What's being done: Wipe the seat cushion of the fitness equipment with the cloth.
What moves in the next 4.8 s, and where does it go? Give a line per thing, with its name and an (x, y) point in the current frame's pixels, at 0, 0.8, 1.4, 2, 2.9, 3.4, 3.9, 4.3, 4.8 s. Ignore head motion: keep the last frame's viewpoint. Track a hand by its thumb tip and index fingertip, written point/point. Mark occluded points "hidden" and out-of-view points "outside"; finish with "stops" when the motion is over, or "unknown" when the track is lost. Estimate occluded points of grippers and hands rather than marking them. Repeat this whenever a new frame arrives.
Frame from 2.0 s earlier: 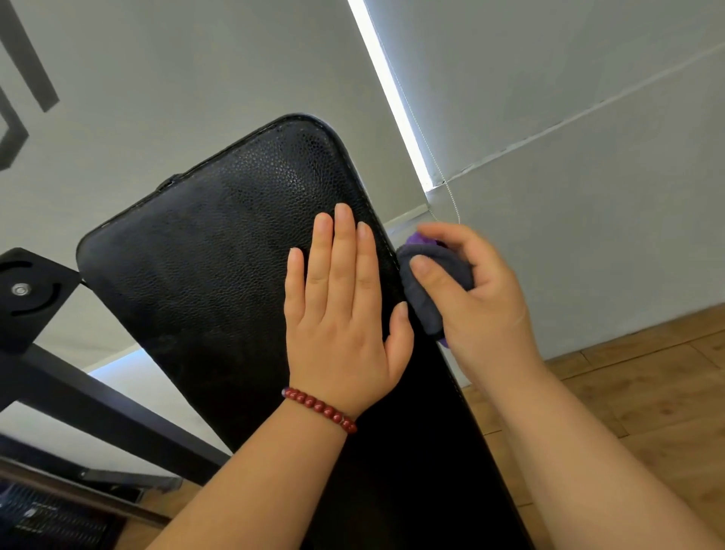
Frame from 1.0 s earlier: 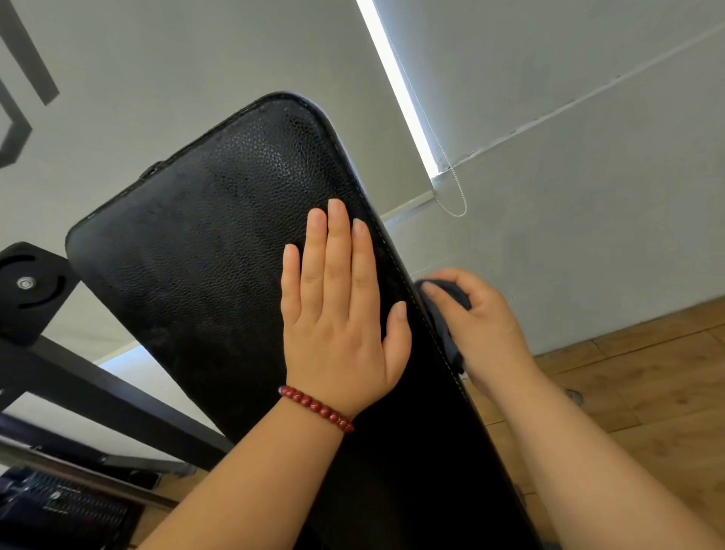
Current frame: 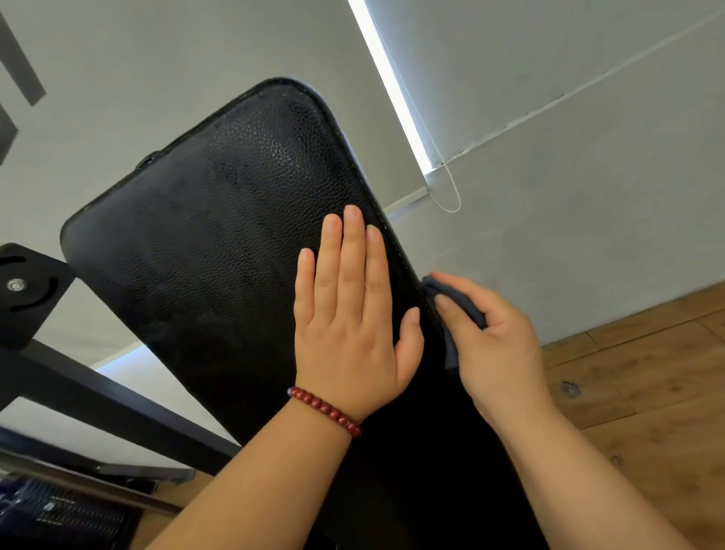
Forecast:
gray and purple cloth: (451, 314) (454, 327) (467, 350) (444, 301) (465, 344) (468, 357) (475, 369) (464, 341) (456, 323)
left hand: (409, 293)/(364, 220) (409, 310)/(372, 241) (421, 319)/(380, 252) (419, 322)/(380, 257) (432, 354)/(399, 292) (433, 353)/(400, 292) (446, 366)/(404, 301) stops
right hand: (434, 298)/(428, 273) (436, 309)/(445, 285) (451, 333)/(454, 317) (426, 276)/(426, 268) (444, 324)/(449, 316) (449, 336)/(455, 324) (461, 349)/(462, 335) (444, 321)/(445, 310) (437, 305)/(438, 293)

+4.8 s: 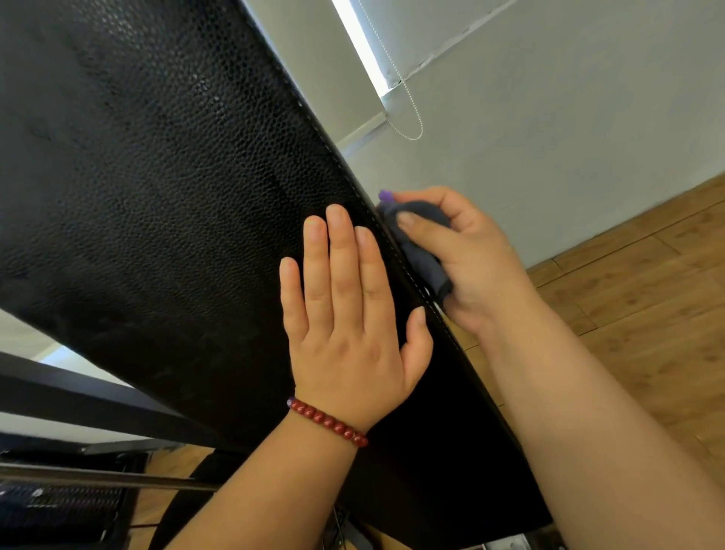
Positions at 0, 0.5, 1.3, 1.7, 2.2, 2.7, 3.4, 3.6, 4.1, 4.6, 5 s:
gray and purple cloth: (418, 244) (443, 287) (458, 327) (462, 337) (470, 341) (468, 332) (478, 354) (485, 361) (497, 382) (488, 387) (491, 389)
left hand: (413, 292)/(350, 222) (419, 304)/(362, 236) (429, 327)/(383, 265) (430, 328)/(386, 266) (436, 333)/(388, 272) (449, 341)/(398, 279) (451, 341)/(406, 285) (451, 344)/(406, 289) (451, 354)/(416, 301) (451, 354)/(417, 301) (453, 356)/(421, 305)
right hand: (394, 224)/(393, 208) (425, 268)/(423, 254) (439, 294)/(441, 297) (448, 317)/(453, 307) (449, 318)/(453, 311) (445, 309)/(452, 301) (458, 326)/(457, 325) (466, 337)/(472, 331) (485, 373)/(491, 355) (475, 361)/(481, 339) (477, 344)/(475, 348)

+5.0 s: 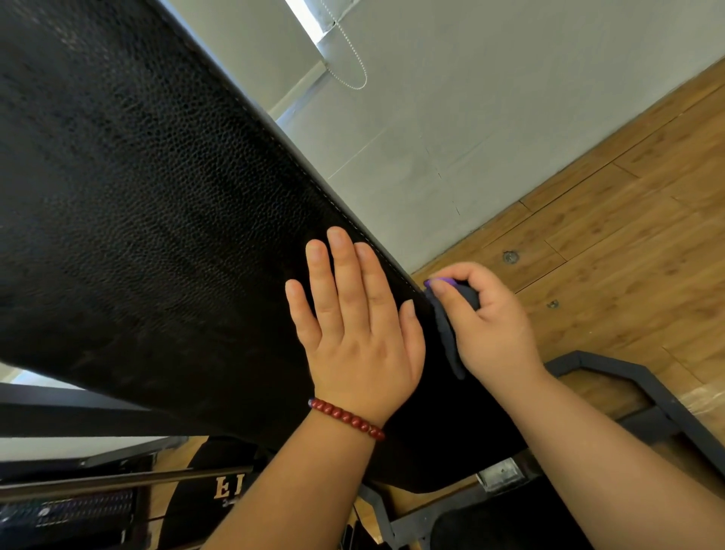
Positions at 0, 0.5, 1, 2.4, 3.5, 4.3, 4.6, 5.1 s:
gray and purple cloth: (447, 320) (437, 299) (435, 297) (453, 313) (457, 332) (459, 325) (472, 339) (480, 347)
left hand: (403, 292)/(353, 237) (409, 294)/(353, 239) (410, 296)/(357, 243) (414, 299)/(372, 248) (427, 315)/(386, 272) (436, 322)/(398, 279) (437, 323)/(400, 280) (439, 326)/(407, 283)
right hand: (429, 277)/(427, 281) (412, 258)/(411, 268) (399, 265)/(391, 274) (438, 286)/(427, 291) (443, 295)/(433, 299) (437, 292)/(429, 297) (447, 307)/(436, 316) (455, 318)/(445, 321)

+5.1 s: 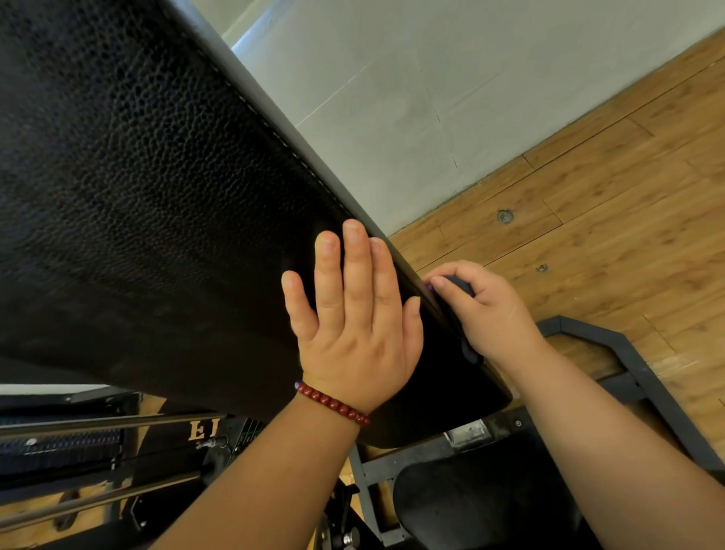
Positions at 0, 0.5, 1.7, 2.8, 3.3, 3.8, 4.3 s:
gray and purple cloth: (458, 313) (443, 305) (482, 350) (487, 352) (494, 366) (499, 377) (493, 364)
left hand: (409, 288)/(367, 232) (413, 291)/(372, 233) (435, 301)/(407, 247) (438, 316)/(432, 259) (440, 321)/(446, 270) (443, 326)/(454, 282) (481, 344)/(484, 284)
right hand: (433, 278)/(420, 281) (430, 270)/(424, 252) (459, 321)/(458, 314) (466, 322)/(465, 321) (480, 334)/(477, 334) (488, 345)/(485, 344) (482, 332)/(479, 332)

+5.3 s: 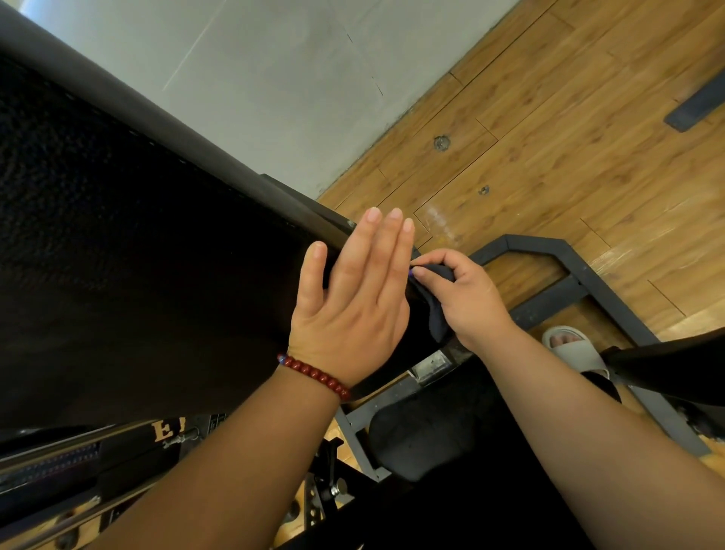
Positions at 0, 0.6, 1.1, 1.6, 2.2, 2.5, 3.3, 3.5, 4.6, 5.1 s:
gray and purple cloth: (431, 297) (439, 301) (449, 326) (457, 326) (458, 321) (463, 320) (460, 323) (459, 323) (451, 354) (186, 480)
left hand: (394, 277)/(397, 215) (396, 278)/(400, 218) (408, 285)/(412, 229) (417, 290)/(419, 237) (418, 288)/(425, 241) (420, 291)/(426, 244) (420, 291)/(428, 248) (423, 293)/(430, 250) (415, 335)/(425, 288) (135, 432)/(187, 367)
right hand: (415, 270)/(412, 267) (422, 272)/(418, 273) (447, 296)/(444, 294) (456, 297)/(451, 299) (455, 291)/(453, 296) (463, 291)/(459, 294) (457, 299)/(455, 303) (458, 296)/(454, 300) (442, 333)/(444, 309) (167, 403)/(104, 418)

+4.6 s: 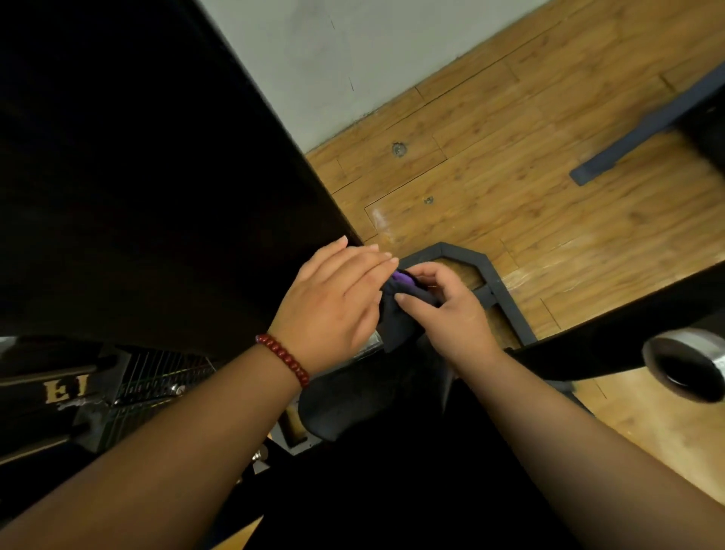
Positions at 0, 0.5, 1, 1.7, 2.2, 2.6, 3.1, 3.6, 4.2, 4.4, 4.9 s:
gray and purple cloth: (400, 310) (200, 350) hidden hidden hidden hidden hidden hidden hidden hidden hidden
left hand: (378, 287)/(390, 252) (167, 299)/(209, 260) unknown
right hand: (395, 293)/(401, 272) (184, 289)/(141, 283) unknown

